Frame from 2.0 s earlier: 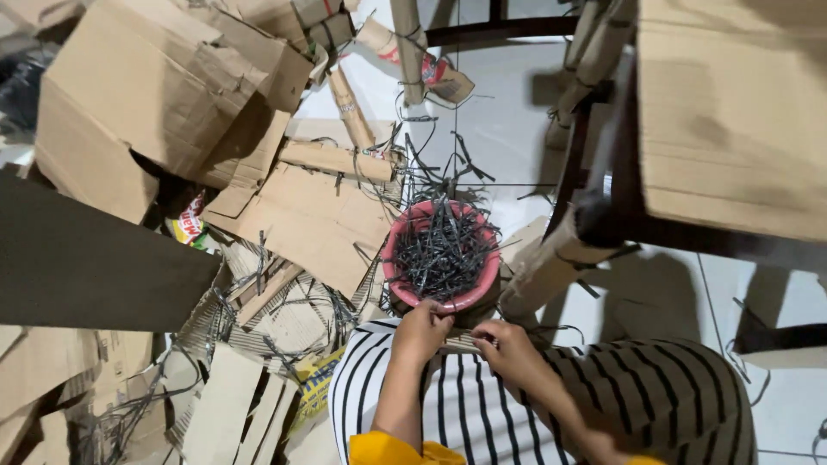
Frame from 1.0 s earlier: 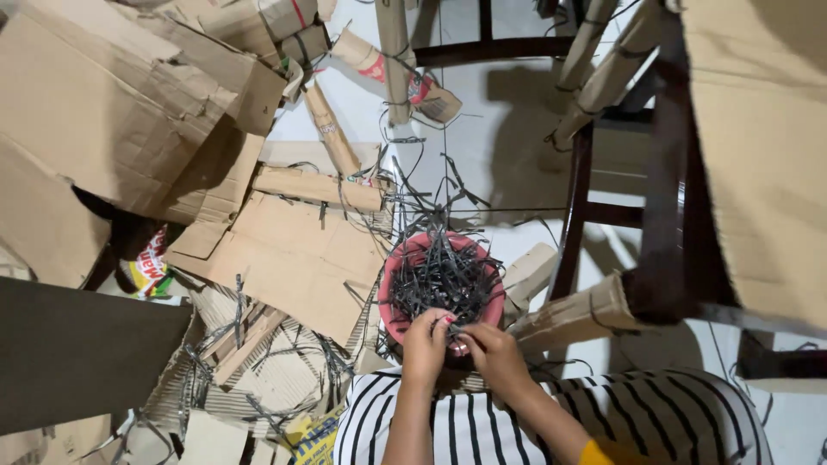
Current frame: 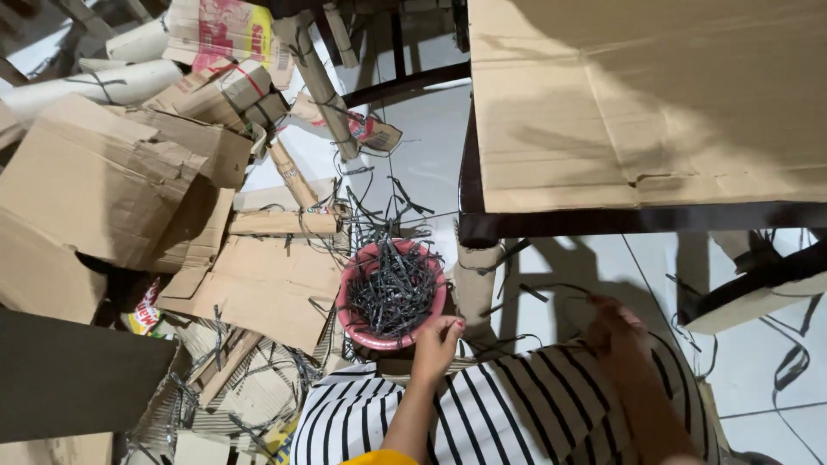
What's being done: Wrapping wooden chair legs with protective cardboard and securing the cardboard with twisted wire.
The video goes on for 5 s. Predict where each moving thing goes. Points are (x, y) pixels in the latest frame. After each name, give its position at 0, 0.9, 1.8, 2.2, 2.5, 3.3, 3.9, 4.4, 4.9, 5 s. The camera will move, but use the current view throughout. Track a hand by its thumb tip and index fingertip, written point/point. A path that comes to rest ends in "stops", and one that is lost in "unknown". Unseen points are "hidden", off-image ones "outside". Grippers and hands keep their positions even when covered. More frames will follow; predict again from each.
black tie strip: (536, 289) (526, 286) (482, 279) (485, 327) (485, 325) (472, 309) (469, 299) (476, 310) stops
left hand: (457, 325)/(459, 321) (437, 328)/(422, 311) (443, 306)/(450, 290) (457, 336)/(460, 332) (485, 329)/(483, 334) (471, 310)/(467, 295) (458, 301)/(453, 300) (450, 322)/(459, 317) (456, 307)/(460, 305) (456, 307)/(454, 310)
right hand: (604, 308)/(593, 300) (580, 260)/(571, 253) (522, 271)/(518, 279) (517, 325)/(510, 310) (500, 339)/(492, 331) (490, 317)/(483, 312) (491, 317)/(482, 313) (495, 323)/(492, 318) (502, 324)/(499, 337) (511, 326)/(503, 324)

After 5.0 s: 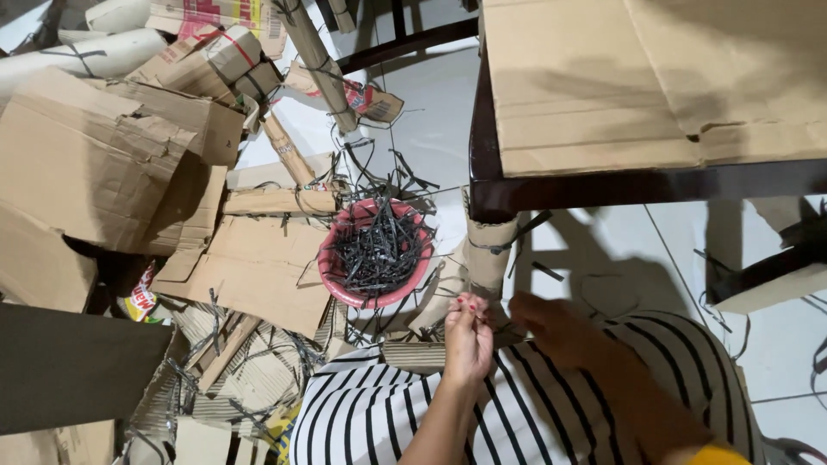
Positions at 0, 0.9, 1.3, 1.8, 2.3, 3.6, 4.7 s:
black tie strip: (488, 298) (494, 284) (503, 289) (495, 283) (496, 283) (486, 285) (488, 289)
left hand: (464, 294)/(462, 298) (497, 295)/(500, 292) (509, 287)/(490, 304) (498, 290)/(497, 301) (496, 292)/(489, 309) (491, 294)/(488, 302) (497, 302)/(469, 290)
right hand: (524, 314)/(515, 312) (499, 285)/(507, 288) (513, 312)/(520, 321) (510, 285)/(508, 286) (509, 286)/(509, 282) (507, 286)/(500, 286) (506, 291)/(499, 295)

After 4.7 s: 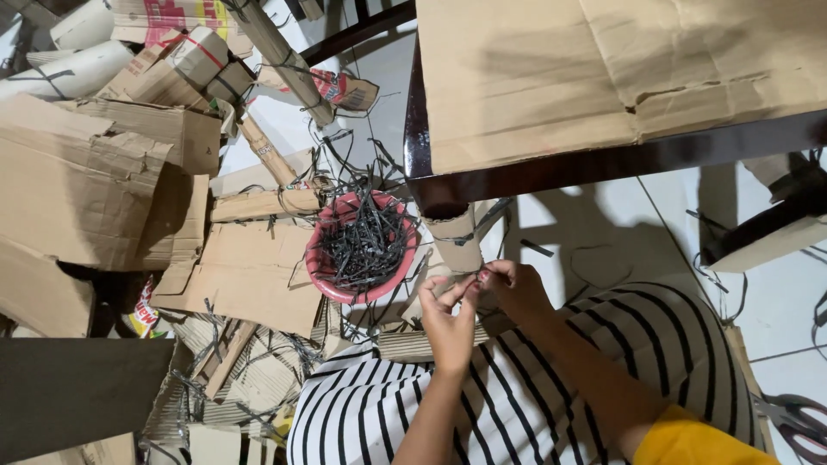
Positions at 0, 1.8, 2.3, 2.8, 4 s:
black tie strip: (468, 276) (475, 259) stops
black tie strip: hidden hidden (360, 259) (395, 279) (500, 294)
left hand: (476, 289)/(448, 279) (424, 296)/(409, 279) (383, 267)/(377, 259) (380, 272)/(390, 249) (459, 284)/(460, 283)

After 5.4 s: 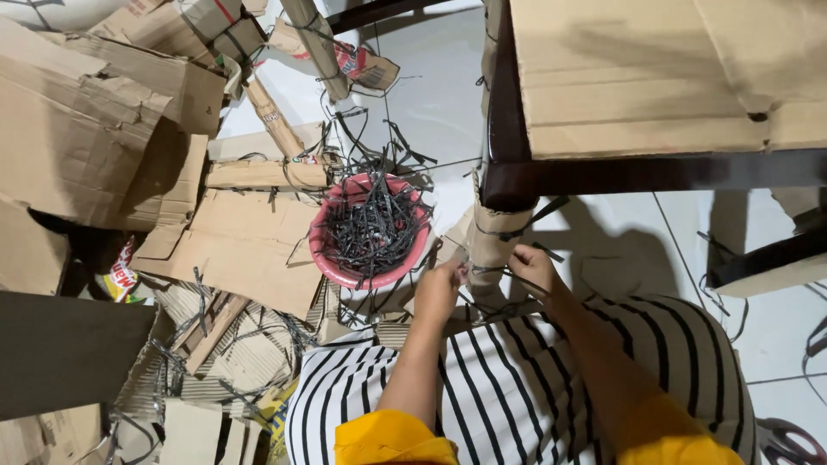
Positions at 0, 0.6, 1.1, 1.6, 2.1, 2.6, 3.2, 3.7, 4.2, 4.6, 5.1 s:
black tie strip: (485, 282) (489, 297) (484, 300) (486, 293) (482, 285) (482, 287) (481, 289) (479, 293) (485, 286) (486, 284) (494, 297)
left hand: (458, 281)/(461, 271) (467, 324)/(467, 323) (481, 301)/(491, 302) (483, 295)/(486, 299) (474, 289)/(485, 286) (471, 286)/(480, 286) (483, 293)/(489, 293) (483, 300)/(490, 299) (469, 292)/(478, 292) (452, 276)/(459, 281) (473, 296)/(479, 304)
right hand: (508, 261)/(507, 270) (507, 280)/(506, 288) (491, 324)/(494, 331) (491, 295)/(495, 283) (490, 294)/(487, 284) (495, 288)/(491, 285) (486, 289)/(487, 284) (482, 276)/(479, 290) (506, 274)/(503, 280) (526, 255)/(516, 262) (520, 243)/(517, 246)

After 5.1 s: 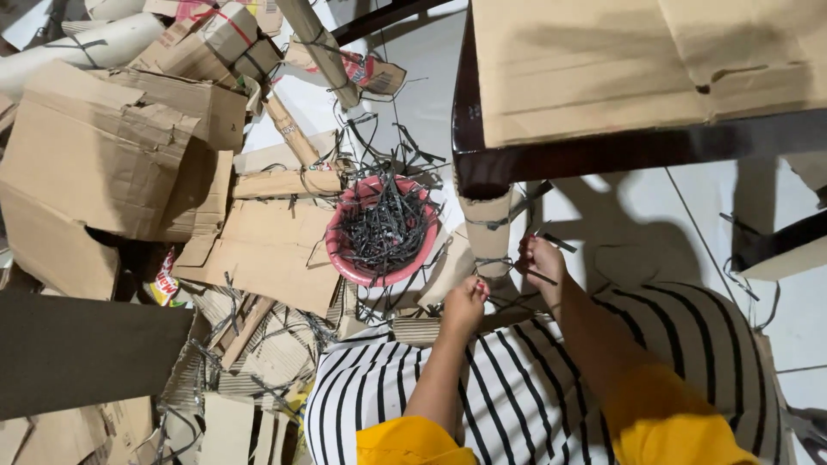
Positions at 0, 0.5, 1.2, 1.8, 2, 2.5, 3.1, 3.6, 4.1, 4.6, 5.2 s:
black tie strip: (503, 287) (502, 281) (491, 272) (492, 271) (491, 272) (496, 274) (492, 274) stops
left hand: (481, 286)/(487, 294) (493, 281)/(495, 281) (492, 274)/(494, 274) (490, 275)/(483, 276) (491, 274)/(483, 276) (491, 277)/(487, 277) (486, 278)/(483, 279) (486, 280)/(483, 281) (490, 280)/(487, 280) (487, 278)/(483, 278) (486, 278)/(483, 284)
right hand: (526, 233)/(524, 236) (519, 232)/(514, 241) (503, 260)/(504, 263) (502, 268)/(504, 275) (503, 265)/(503, 271) (501, 277)/(508, 271) (499, 256)/(497, 261) (496, 273)/(499, 274) (503, 272)/(503, 272) (497, 275)/(491, 279) (489, 278)/(494, 276)

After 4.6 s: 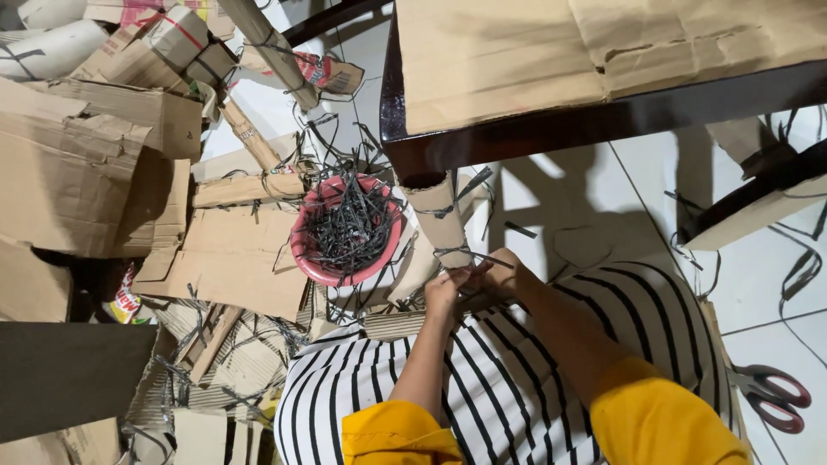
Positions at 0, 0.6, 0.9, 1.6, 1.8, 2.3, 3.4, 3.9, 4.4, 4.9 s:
left hand: (470, 272)/(466, 272) (469, 272)/(466, 278) (468, 273)/(467, 283) (470, 271)/(468, 275) (468, 271)/(462, 268) (477, 266)/(467, 276) (444, 304)/(441, 291) (409, 319)/(402, 310) (388, 271)/(391, 265) (403, 292)/(410, 278)
right hand: (479, 268)/(474, 272) (472, 271)/(476, 269) (478, 269)/(477, 268) (470, 260)/(480, 250) (473, 259)/(479, 248) (476, 259)/(472, 248) (505, 273)/(503, 281) (443, 312)/(439, 307) (400, 277)/(401, 257) (435, 283)/(441, 272)

